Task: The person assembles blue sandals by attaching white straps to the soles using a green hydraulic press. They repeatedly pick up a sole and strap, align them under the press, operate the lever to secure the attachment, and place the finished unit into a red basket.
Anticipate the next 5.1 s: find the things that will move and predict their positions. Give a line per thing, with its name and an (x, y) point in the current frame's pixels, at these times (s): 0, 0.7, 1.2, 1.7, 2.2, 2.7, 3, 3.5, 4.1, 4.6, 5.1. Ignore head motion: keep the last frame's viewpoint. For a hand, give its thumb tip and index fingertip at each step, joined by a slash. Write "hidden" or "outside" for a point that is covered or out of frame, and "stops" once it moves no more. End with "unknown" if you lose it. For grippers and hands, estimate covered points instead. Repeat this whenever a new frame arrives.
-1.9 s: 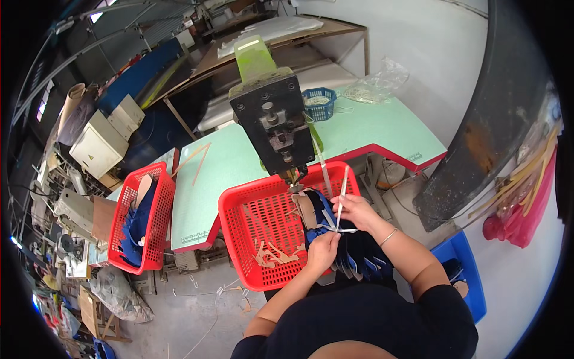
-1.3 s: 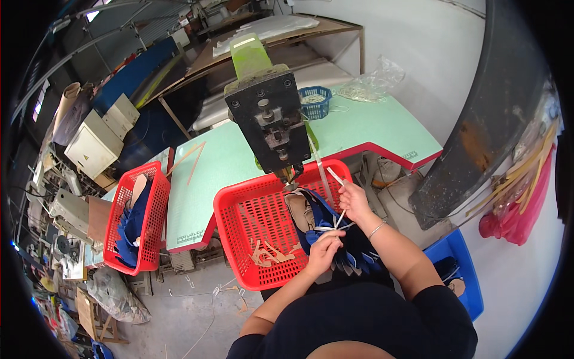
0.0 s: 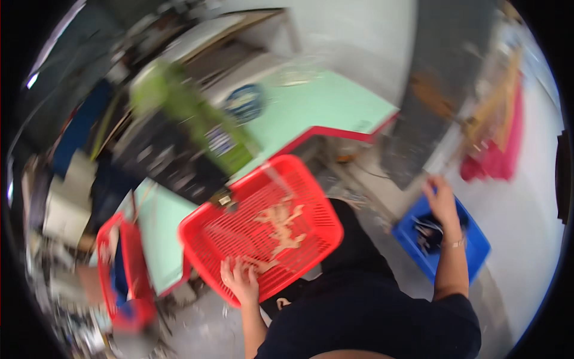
shallow red plastic basket: (261, 229) (204, 317) outside outside (257, 266) (273, 221) (277, 218) (276, 221) (272, 221) (269, 232) (268, 231)
stack of blue and beige sandal uppers: (117, 265) (117, 265) (117, 265) (117, 265) (117, 265) (117, 265) (118, 260) (72, 250) (275, 221) (270, 239) (274, 246)
pile of tan scraps: (282, 227) (218, 304) outside outside outside hidden hidden hidden hidden hidden hidden
left hand: (250, 269)/(239, 261) outside outside outside (244, 322)/(232, 317) (134, 281)/(123, 279) (132, 273)/(118, 252) (108, 260)/(84, 256) (277, 244)/(257, 234) (235, 285)/(225, 282) (233, 281)/(222, 277)
right hand: (426, 188)/(429, 179) (291, 287)/(279, 279) (289, 291)/(284, 289) (291, 293)/(281, 286) (313, 239)/(313, 224) (342, 201)/(339, 193) (348, 198)/(346, 192) (348, 206)/(346, 196) (314, 231)/(319, 206) (304, 238)/(304, 213) (293, 228)/(290, 211)

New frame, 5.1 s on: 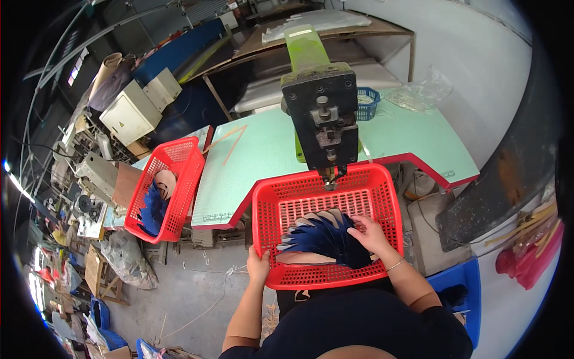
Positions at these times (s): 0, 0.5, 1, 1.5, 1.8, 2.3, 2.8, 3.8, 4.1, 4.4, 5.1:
shallow red plastic basket: (326, 224) (337, 216) stops
stack of blue and beige sandal uppers: (326, 240) (336, 231) (337, 224) (335, 243) (340, 253) stops
blue sandal upper with strap: hidden hidden hidden (314, 237) (307, 219) (311, 228) (307, 229) (324, 218) (307, 212) (332, 234) (335, 233)
left hand: (266, 251)/(258, 243) (286, 242)/(282, 235) (332, 248)/(339, 234) (320, 246)/(321, 239) (313, 246)/(320, 235) (319, 237)/(317, 230) (316, 235)/(312, 234) (313, 224)/(291, 205) (326, 226)/(323, 221) (333, 222)/(331, 213) (340, 223)/(342, 215)
right hand: (349, 232)/(354, 217) (356, 235)/(366, 216) (357, 219)/(358, 203) (346, 218)/(347, 210) (344, 210)/(335, 206) (334, 227)/(326, 218) (328, 232)/(323, 228) (344, 228)/(346, 220) (349, 209)/(349, 206) (352, 207)/(353, 205) (359, 198)/(354, 200)

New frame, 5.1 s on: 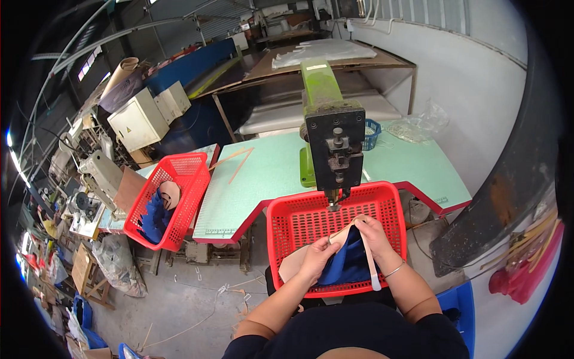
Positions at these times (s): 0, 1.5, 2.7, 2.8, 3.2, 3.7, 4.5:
blue sandal upper with strap: (334, 253) (343, 230) (329, 228) (327, 226) (321, 228) (323, 234) (340, 228)
left hand: (339, 244)/(340, 237) (340, 219)/(336, 227) (304, 219)/(311, 222) (303, 216)/(308, 222) (296, 218)/(305, 215) (302, 229)/(312, 223) (329, 222)/(329, 218)
right hand: (357, 221)/(353, 222) (369, 209)/(362, 210) (342, 203)/(341, 212) (342, 205)/(340, 213) (337, 210)/(335, 215) (329, 212)/(338, 207) (356, 214)/(352, 211)

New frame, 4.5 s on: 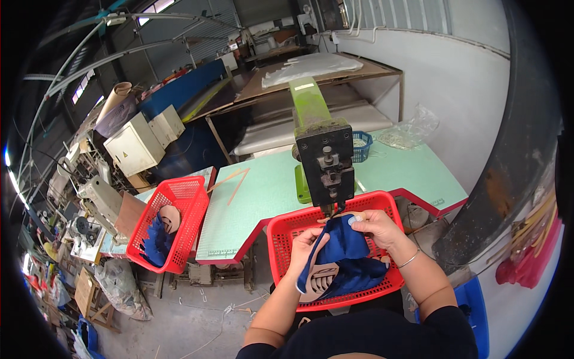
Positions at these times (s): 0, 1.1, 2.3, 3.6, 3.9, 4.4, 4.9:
blue sandal upper with strap: (339, 241) (332, 243) (340, 240) (336, 257) (335, 255) (339, 257) (345, 242)
left hand: (327, 235)/(327, 231) (314, 240)/(314, 237) (320, 232)/(321, 232) (323, 246)/(324, 242) (329, 243)/(328, 239) (332, 243)/(329, 239) (334, 226)/(327, 229)
right hand: (354, 225)/(349, 222) (337, 230)/(335, 225) (341, 224)/(339, 223) (336, 250)/(340, 242) (349, 255)/(347, 244) (346, 248)/(343, 246) (340, 219)/(341, 221)

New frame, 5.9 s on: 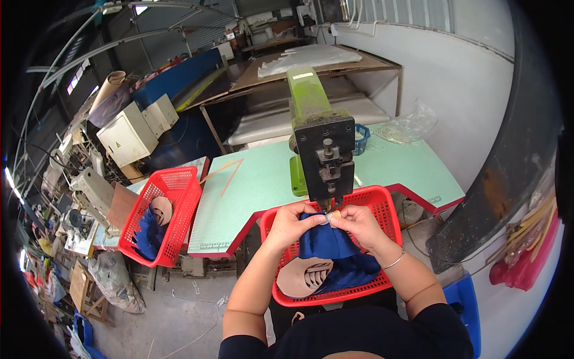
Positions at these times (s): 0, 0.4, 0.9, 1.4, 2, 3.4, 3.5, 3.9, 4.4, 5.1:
blue sandal upper with strap: (326, 240) (330, 254) (344, 266) (360, 235) (359, 233) (357, 204) (357, 203) (355, 200) (356, 196) (348, 215)
left hand: (324, 220)/(318, 218) (318, 243)/(318, 238) (321, 245)/(324, 241) (333, 225)/(333, 225) (328, 221)/(329, 223) (329, 225)/(333, 226) (330, 225)/(334, 226) (331, 223)/(335, 225) (334, 223)/(339, 223) (315, 210)/(319, 210)
right hand: (334, 220)/(334, 221) (325, 240)/(327, 237) (346, 253)/(341, 247) (366, 225)/(362, 220) (364, 217)/(360, 215) (349, 193)/(347, 187) (348, 191)/(347, 186) (343, 184)/(344, 179) (342, 180)/(337, 174) (353, 195)/(350, 187)

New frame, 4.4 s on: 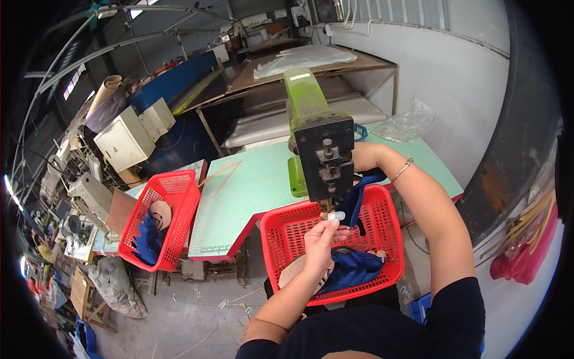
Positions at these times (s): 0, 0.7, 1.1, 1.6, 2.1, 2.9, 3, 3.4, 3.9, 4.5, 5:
shallow red plastic basket: (332, 246) (332, 246) (332, 246) (332, 246) (332, 246) (324, 248) stops
blue sandal upper with strap: (355, 195) (348, 214) (342, 222) (337, 224) (314, 230) (345, 245) (344, 247) (328, 275) (311, 273) (309, 279) (221, 213)
left hand: (334, 222)/(339, 222) (315, 210)/(319, 210) (316, 202)/(319, 206) (310, 204)/(313, 206) (284, 226)/(287, 222) (271, 279)/(263, 264) (269, 279)/(260, 264) (311, 279)/(285, 251) (292, 278)/(298, 262) (292, 275)/(298, 265) (224, 226)/(212, 222)
right hand: (341, 180)/(335, 174) (352, 195)/(349, 187) (354, 211)/(355, 200) (346, 217)/(350, 207) (323, 226)/(339, 214) (356, 264)/(355, 265) (355, 265)/(354, 266) (334, 264)/(330, 256) (322, 253)/(309, 255) (325, 238)/(318, 239) (409, 232)/(413, 226)

